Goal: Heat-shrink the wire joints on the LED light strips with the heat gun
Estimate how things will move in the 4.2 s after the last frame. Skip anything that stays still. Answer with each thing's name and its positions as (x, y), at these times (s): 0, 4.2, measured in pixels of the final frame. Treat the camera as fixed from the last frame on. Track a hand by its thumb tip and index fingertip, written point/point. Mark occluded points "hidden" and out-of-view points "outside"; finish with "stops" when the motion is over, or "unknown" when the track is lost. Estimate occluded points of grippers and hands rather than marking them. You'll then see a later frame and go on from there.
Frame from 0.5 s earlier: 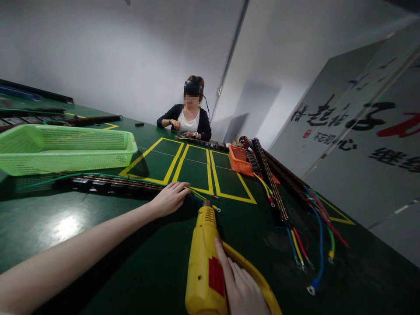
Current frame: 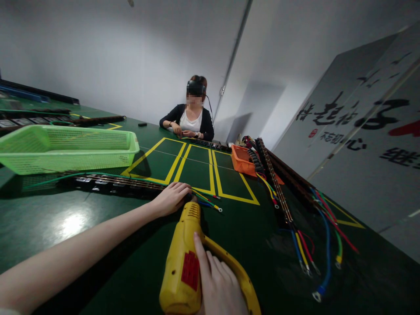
right hand: outside/(197, 234) (105, 220)/(110, 209)

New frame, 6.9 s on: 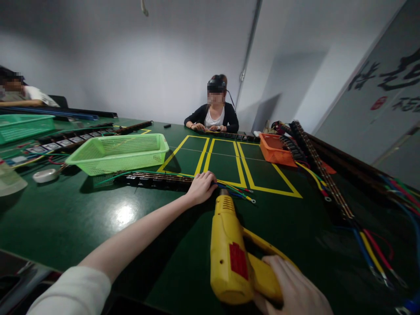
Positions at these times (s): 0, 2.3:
left hand: (217, 184)/(215, 183) (224, 189)/(225, 184)
right hand: (253, 282)/(260, 257) (260, 278)/(268, 266)

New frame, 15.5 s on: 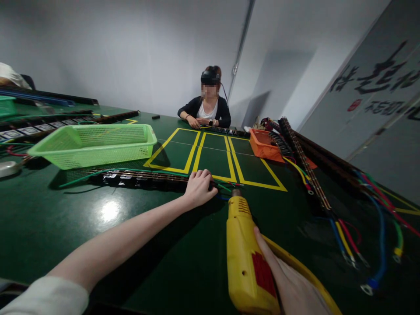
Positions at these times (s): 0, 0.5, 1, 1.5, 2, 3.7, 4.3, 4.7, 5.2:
yellow heat gun: (248, 255) (221, 248) (234, 253) (257, 265) (229, 253) (246, 265) (216, 243) (225, 248) (237, 260)
right hand: (247, 310)/(261, 228) (212, 303)/(229, 222) (229, 307)/(245, 227) (252, 310)/(273, 240) (220, 307)/(240, 228) (241, 312)/(260, 239) (208, 297)/(227, 218) (218, 300)/(235, 223) (232, 303)/(252, 232)

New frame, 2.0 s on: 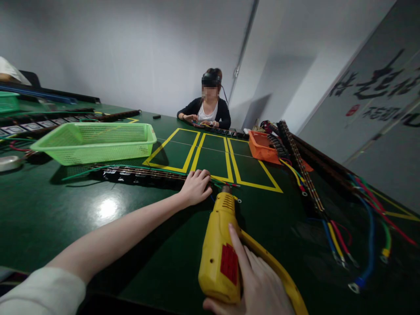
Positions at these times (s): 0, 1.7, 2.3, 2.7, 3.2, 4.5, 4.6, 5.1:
yellow heat gun: (222, 249) (238, 261) (210, 239) (218, 244) (230, 255) (222, 248) (225, 251) (215, 240)
right hand: (211, 299)/(233, 225) (232, 305)/(252, 235) (200, 290)/(222, 216) (210, 293)/(229, 220) (224, 296)/(244, 229) (216, 291)/(237, 223) (219, 292)/(240, 225) (204, 280)/(227, 217)

